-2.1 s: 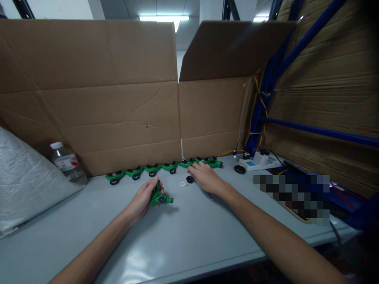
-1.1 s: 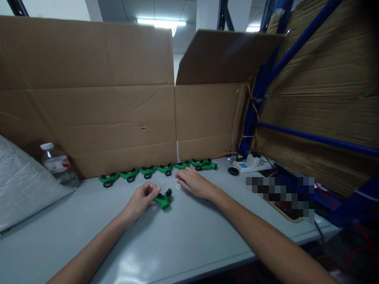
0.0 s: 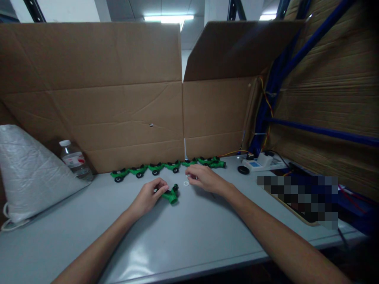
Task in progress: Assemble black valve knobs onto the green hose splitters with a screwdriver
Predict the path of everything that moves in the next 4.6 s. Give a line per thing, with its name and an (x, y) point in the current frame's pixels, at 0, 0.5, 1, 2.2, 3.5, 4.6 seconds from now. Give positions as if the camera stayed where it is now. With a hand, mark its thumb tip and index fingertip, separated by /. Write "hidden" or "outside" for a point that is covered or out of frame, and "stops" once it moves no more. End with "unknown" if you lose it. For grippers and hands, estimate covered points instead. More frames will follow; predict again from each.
left hand: (169, 187)/(167, 191) (169, 187)/(169, 192) (168, 187)/(169, 190) (168, 187)/(169, 192) (172, 203)/(170, 194) (172, 203)/(168, 188)
right hand: (190, 178)/(189, 179) (190, 182)/(189, 184) (192, 192)/(194, 193) (189, 188)/(192, 192) (187, 185)/(190, 189) (190, 177)/(187, 181)

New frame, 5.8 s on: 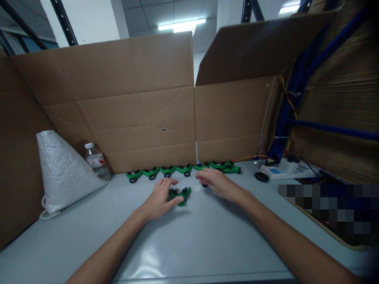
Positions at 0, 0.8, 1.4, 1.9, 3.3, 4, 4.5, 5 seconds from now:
green hose splitter: (181, 196) (182, 194) (182, 194) (181, 194) (180, 195) (172, 182) stops
left hand: (182, 198)/(179, 186) (182, 197)/(181, 185) (184, 201)/(182, 188) (184, 202)/(182, 189) (181, 203)/(180, 196) (172, 178)/(175, 183) (168, 174)/(175, 180) (172, 178)/(175, 181)
right hand: (202, 180)/(198, 182) (203, 179)/(201, 181) (207, 182)/(208, 185) (211, 192)/(210, 196) (207, 185)/(204, 183) (205, 181)/(207, 181) (206, 180)/(207, 182) (204, 185)/(199, 182)

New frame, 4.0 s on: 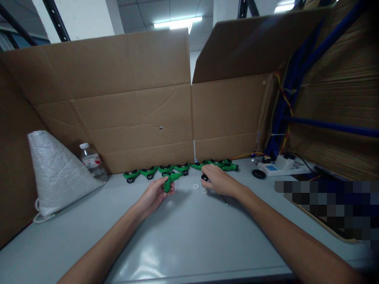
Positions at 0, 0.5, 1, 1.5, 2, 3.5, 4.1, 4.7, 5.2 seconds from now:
white ring washer: (196, 186) (196, 186) (196, 186) hidden hidden (186, 182) (185, 182) (187, 183) (183, 183)
right hand: (203, 180)/(205, 180) (203, 179)/(204, 180) (202, 184)/(197, 181) (197, 187)/(197, 186) (192, 186)/(196, 185) (185, 182)/(186, 179) (184, 184)/(186, 183) (185, 181)/(186, 183) (184, 183)/(181, 182)

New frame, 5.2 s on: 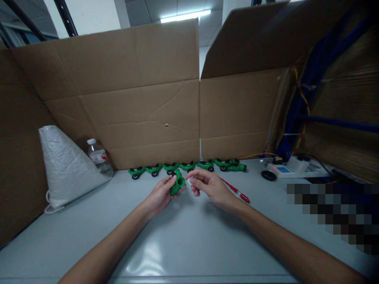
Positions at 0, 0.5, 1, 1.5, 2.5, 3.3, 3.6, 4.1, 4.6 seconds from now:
white ring washer: (189, 181) (189, 179) (189, 180) (192, 181) (189, 180) (186, 186) (185, 188) (185, 188) hidden
left hand: (178, 176)/(181, 181) (179, 177)/(183, 184) (179, 177)/(183, 185) (178, 176)/(183, 186) (179, 177)/(184, 185) (182, 180)/(185, 186) (184, 183)/(186, 189) (184, 182)/(185, 189) (186, 186)/(186, 187)
right hand: (191, 181)/(187, 179) (191, 181)/(184, 175) (189, 184)/(187, 178) (190, 182)/(190, 180) (190, 182)/(190, 176) (188, 184)/(188, 185) (188, 186)/(189, 187) (184, 187)/(189, 185) (185, 189)/(190, 185)

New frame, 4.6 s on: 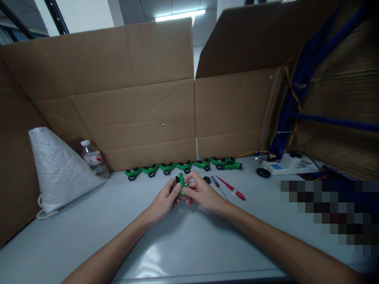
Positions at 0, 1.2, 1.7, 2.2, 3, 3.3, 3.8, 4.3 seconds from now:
green hose splitter: (181, 185) (178, 184) (181, 186) (180, 187) (171, 183) stops
black round knob cap: (207, 180) (207, 180) (207, 180) (207, 180) (203, 177) (185, 181) stops
left hand: (182, 186)/(183, 187) (179, 180)/(180, 186) (186, 189)/(184, 189) (181, 183)/(183, 189) (176, 178)/(172, 178) (181, 185)/(179, 187) (181, 186)/(181, 187) (184, 190)/(181, 182)
right hand: (181, 190)/(186, 185) (182, 188)/(188, 194) (183, 190)/(185, 198) (182, 185)/(186, 197) (204, 181)/(201, 180) (188, 185)/(185, 176) (186, 189)/(181, 183) (184, 183)/(187, 182)

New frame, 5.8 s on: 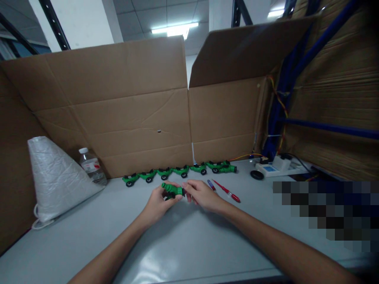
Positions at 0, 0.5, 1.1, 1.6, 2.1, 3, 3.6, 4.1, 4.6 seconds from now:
green hose splitter: (172, 190) (171, 189) (170, 190) (170, 186) (170, 187) (172, 190) (173, 191) (166, 186) (163, 184)
black round knob cap: (184, 192) (182, 188) (180, 188) (182, 187) (181, 187) (183, 189) (185, 190) (176, 183) (172, 180)
left hand: (182, 196)/(179, 189) (180, 193)/(179, 188) (178, 189)/(178, 195) (180, 192)/(180, 190) (181, 192)/(180, 190) (181, 194)/(180, 190) (182, 196)/(181, 189) (174, 182)/(170, 179) (173, 182)/(168, 176)
right hand: (181, 184)/(187, 195) (180, 188)/(185, 196) (184, 195)/(180, 187) (182, 193)/(182, 189) (181, 192)/(183, 191) (182, 191)/(186, 198) (183, 184)/(187, 197) (204, 186)/(203, 187) (204, 193)/(202, 192)

